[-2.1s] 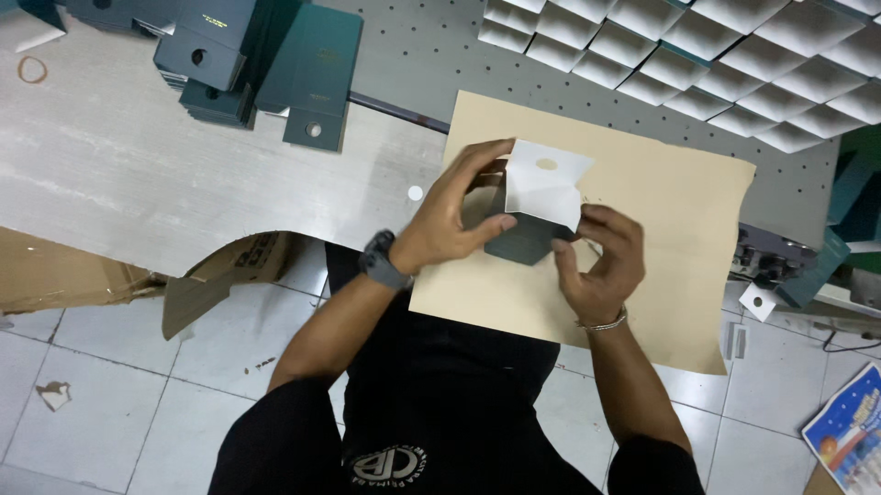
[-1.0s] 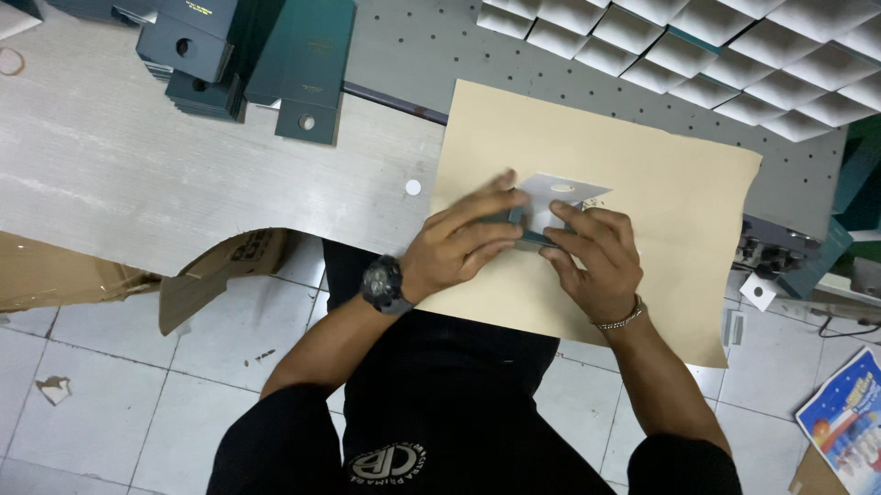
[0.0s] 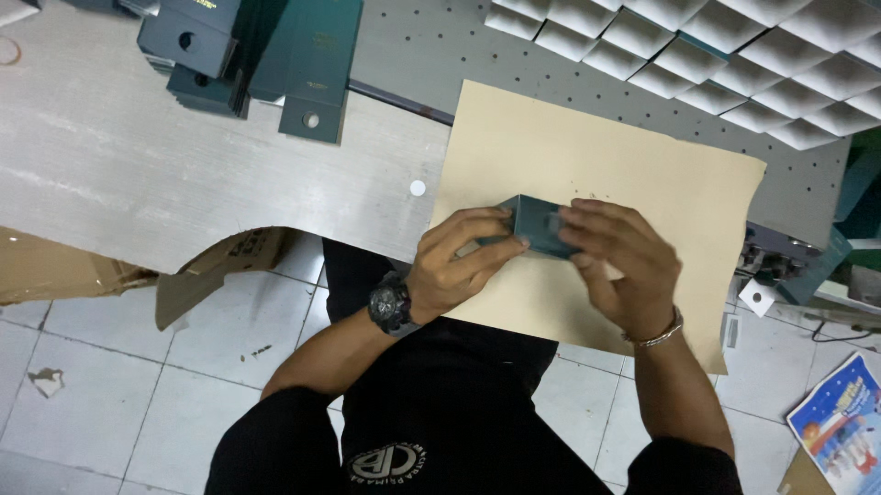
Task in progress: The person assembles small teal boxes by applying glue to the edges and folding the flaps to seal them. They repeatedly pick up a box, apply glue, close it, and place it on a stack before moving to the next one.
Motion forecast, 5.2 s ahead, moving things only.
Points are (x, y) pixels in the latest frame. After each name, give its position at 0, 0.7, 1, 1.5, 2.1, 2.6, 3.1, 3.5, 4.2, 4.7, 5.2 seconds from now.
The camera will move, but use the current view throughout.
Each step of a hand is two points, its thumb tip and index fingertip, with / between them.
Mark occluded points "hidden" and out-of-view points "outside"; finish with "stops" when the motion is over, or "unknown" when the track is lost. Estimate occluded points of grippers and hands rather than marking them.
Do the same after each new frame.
teal cardboard box: (537, 226) (555, 227) stops
small white glue bottle: hidden (620, 256) (623, 256) (680, 288) (602, 254) (594, 257) (607, 248) (617, 271) (658, 275) (651, 260) (661, 269)
right hand: (567, 248)/(558, 232) (645, 252)/(660, 231) (625, 259)/(637, 248) (672, 290)/(681, 277) (595, 253)/(602, 244) (591, 256)/(598, 249) (604, 248)/(613, 236) (617, 271)/(626, 264) (652, 274)/(666, 263) (655, 256)/(662, 253) (659, 264)/(669, 257)

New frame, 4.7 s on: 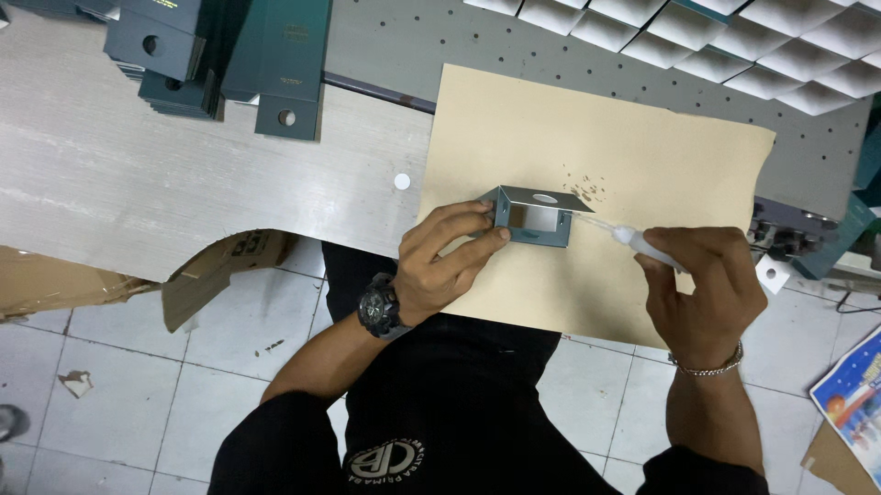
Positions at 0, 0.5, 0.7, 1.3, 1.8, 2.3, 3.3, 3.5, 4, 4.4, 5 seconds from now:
small white glue bottle: (644, 246) (656, 254) (686, 230) (613, 230) stops
left hand: (498, 232)/(505, 232) (498, 230)/(505, 231) (502, 230)/(507, 230) (505, 235)/(512, 234) (505, 238)/(505, 227) (505, 238)/(498, 224) (506, 236)/(511, 234) (504, 238)/(511, 236) (505, 245)/(519, 239) stops
right hand: (649, 242)/(656, 238) (653, 249)/(665, 241) (675, 230)/(679, 221) (627, 215)/(596, 168) (551, 237)/(534, 222) (543, 235)/(527, 228) (542, 246)/(549, 228) (539, 253)/(548, 232) (541, 247)/(543, 235) (540, 252)/(540, 234) (538, 245)/(573, 218)

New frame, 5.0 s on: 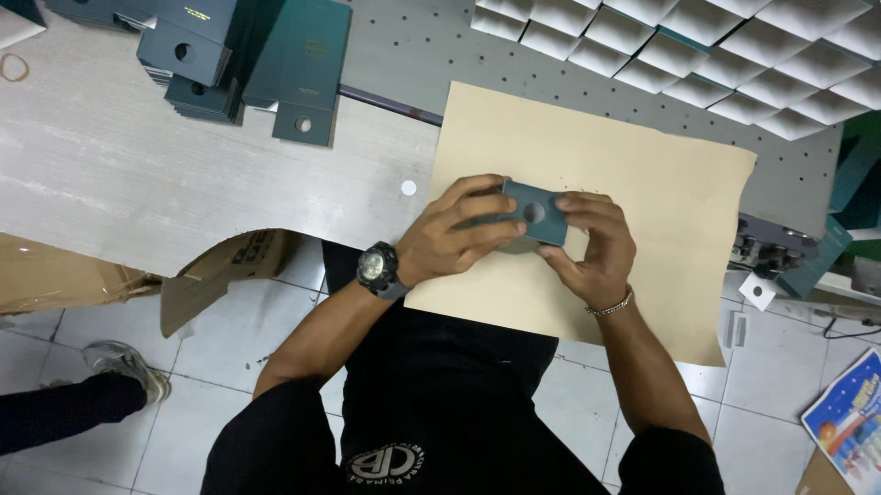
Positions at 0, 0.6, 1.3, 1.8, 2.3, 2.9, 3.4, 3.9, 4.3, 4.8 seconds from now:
teal cardboard box: (533, 216) (515, 233) (530, 243) (529, 216) (520, 179) outside hidden hidden hidden hidden
teal cardboard box: (300, 70) (300, 70) (300, 70) (300, 70) (300, 70) (300, 70) (300, 70) (300, 70) (305, 49) (456, 155)
left hand: (512, 239)/(523, 232) (484, 233)/(474, 199) (533, 255)/(502, 181) (486, 199)/(487, 176) (421, 173)/(432, 138) (335, 125)/(352, 82) (325, 167)/(337, 148) (334, 142)/(331, 119) (353, 103)/(281, 65) (422, 174)/(446, 158)
right hand: (538, 244)/(571, 219) (516, 303)/(588, 196) (559, 272)/(550, 226) (573, 269)/(619, 214) (554, 247)/(574, 238) (708, 2)/(668, 6) unknown

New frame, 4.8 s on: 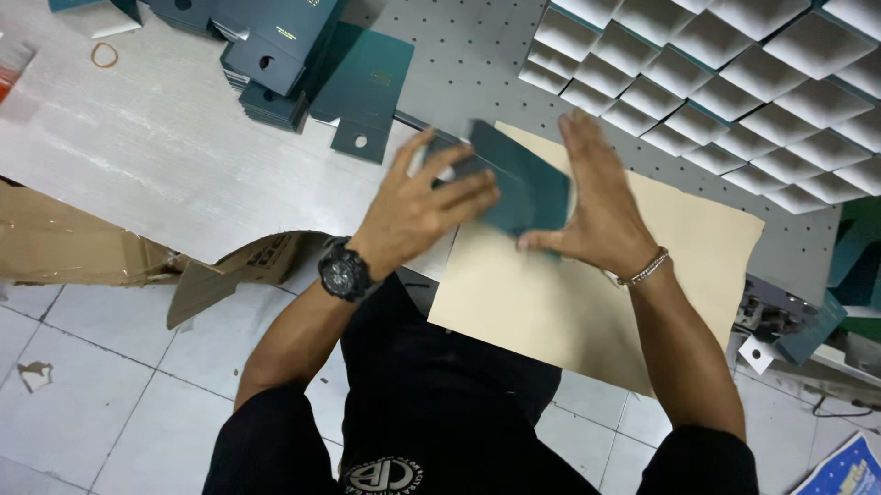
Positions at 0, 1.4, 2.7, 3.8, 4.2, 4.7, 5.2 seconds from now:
small white glue bottle: (623, 281) (623, 281) hidden hidden (616, 277) (677, 305) (602, 276)
teal cardboard box: (507, 184) (544, 204) (559, 243) stops
left hand: (470, 198)/(494, 186) (577, 264)/(514, 155) (527, 268)/(533, 265) (528, 259)/(533, 256) (528, 256)/(534, 255) (524, 258)/(527, 254) (523, 258)/(526, 255)
right hand: (514, 244)/(560, 120) (512, 286)/(540, 258) (567, 272)/(558, 267) (584, 281)/(573, 247) (626, 284)/(628, 264) (665, 303)/(675, 290) (596, 271)/(602, 259)

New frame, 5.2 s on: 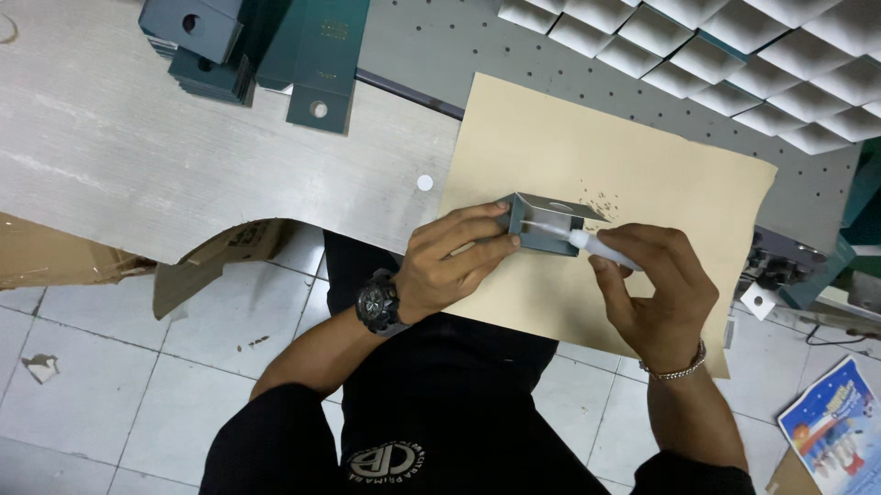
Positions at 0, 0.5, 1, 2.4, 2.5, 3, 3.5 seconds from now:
small white glue bottle: (603, 250) (591, 253) (590, 253) (593, 255) (596, 254) (614, 265) (646, 271)
right hand: (596, 249)/(604, 237) (590, 250)/(598, 243) (591, 252)/(600, 239) (591, 253)/(601, 242) (595, 252)/(605, 241) (613, 262)/(620, 253) (642, 266)/(654, 259)

